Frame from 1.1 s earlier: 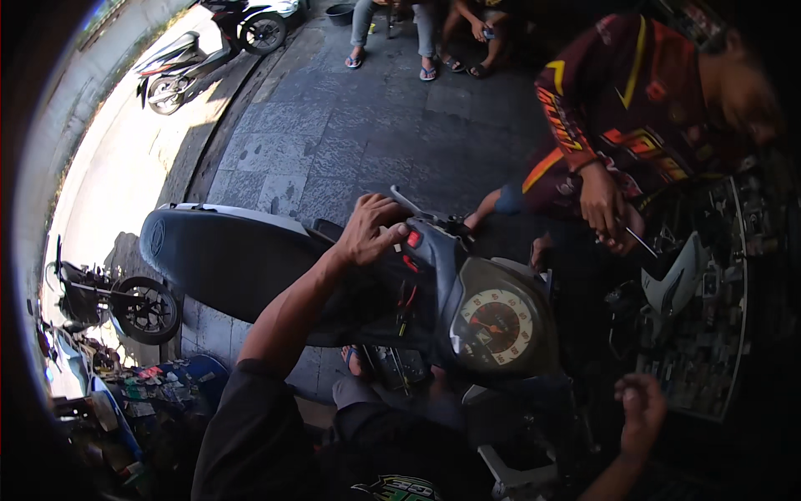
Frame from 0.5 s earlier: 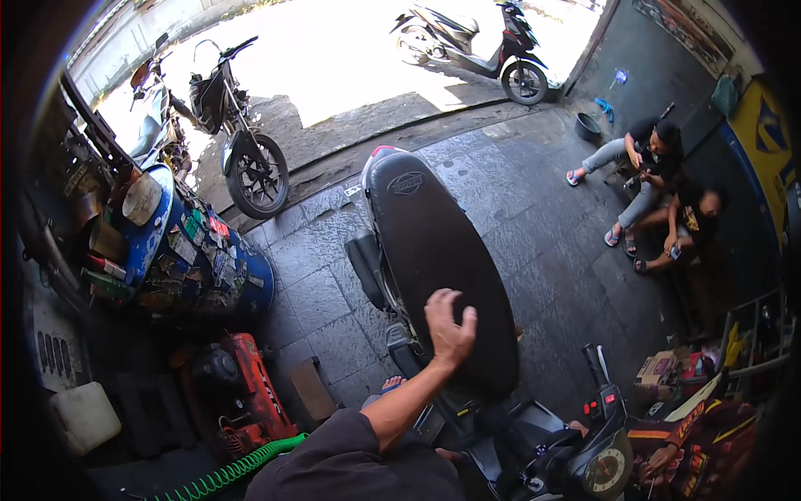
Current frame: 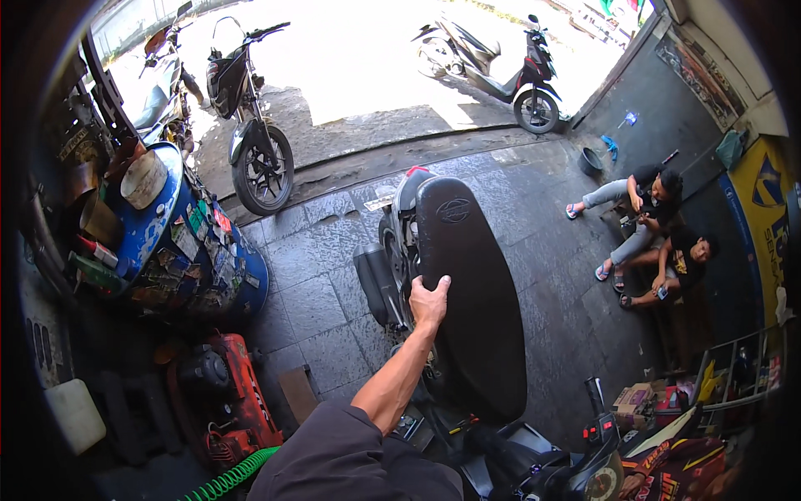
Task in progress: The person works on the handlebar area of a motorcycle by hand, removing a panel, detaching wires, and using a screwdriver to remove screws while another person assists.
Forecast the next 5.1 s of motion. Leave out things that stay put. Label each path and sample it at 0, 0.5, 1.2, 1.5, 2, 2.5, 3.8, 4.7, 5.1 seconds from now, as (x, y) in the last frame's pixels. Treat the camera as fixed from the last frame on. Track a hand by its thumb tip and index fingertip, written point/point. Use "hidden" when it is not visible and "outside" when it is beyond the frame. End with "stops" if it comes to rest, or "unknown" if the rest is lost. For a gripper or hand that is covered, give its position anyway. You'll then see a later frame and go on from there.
black hinged scooter seat: (473, 298) (571, 313) (647, 454) (643, 473) (645, 484) (659, 492) stops
left hand: (446, 276)/(419, 276) (534, 379)/(530, 351) (560, 493)/(571, 483) (555, 498)/(565, 489) outside/(563, 492) outside outside stops

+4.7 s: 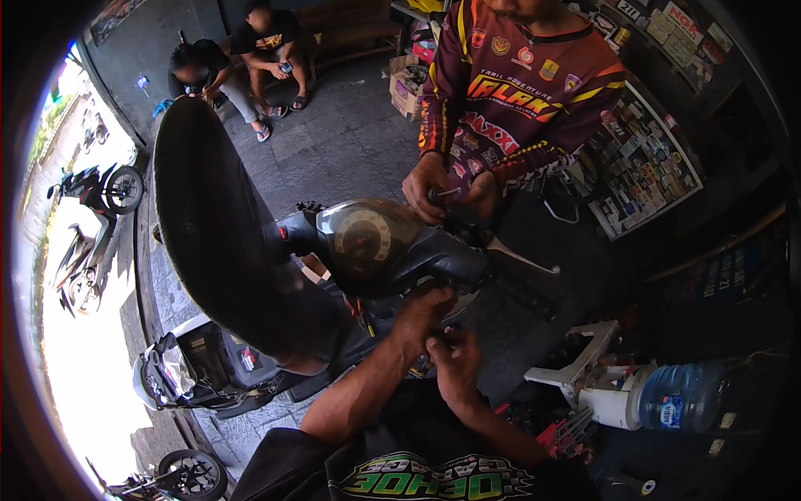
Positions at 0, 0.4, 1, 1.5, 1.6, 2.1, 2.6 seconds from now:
small black handlebar switch: (452, 336) (459, 343) (453, 325) (453, 314) (453, 314) (445, 348) (418, 345)
left hand: (443, 285)/(446, 286) (443, 289)/(447, 291) (437, 283)/(446, 299) (440, 281)/(447, 294) (440, 282)/(448, 295) (438, 341)/(439, 340) (423, 349)/(420, 339)
right hand: (434, 336)/(446, 330) (455, 355)/(465, 346) (459, 307)/(454, 311) (463, 291)/(459, 297) (462, 292)/(458, 296) (455, 338)/(441, 337) (419, 351)/(416, 335)

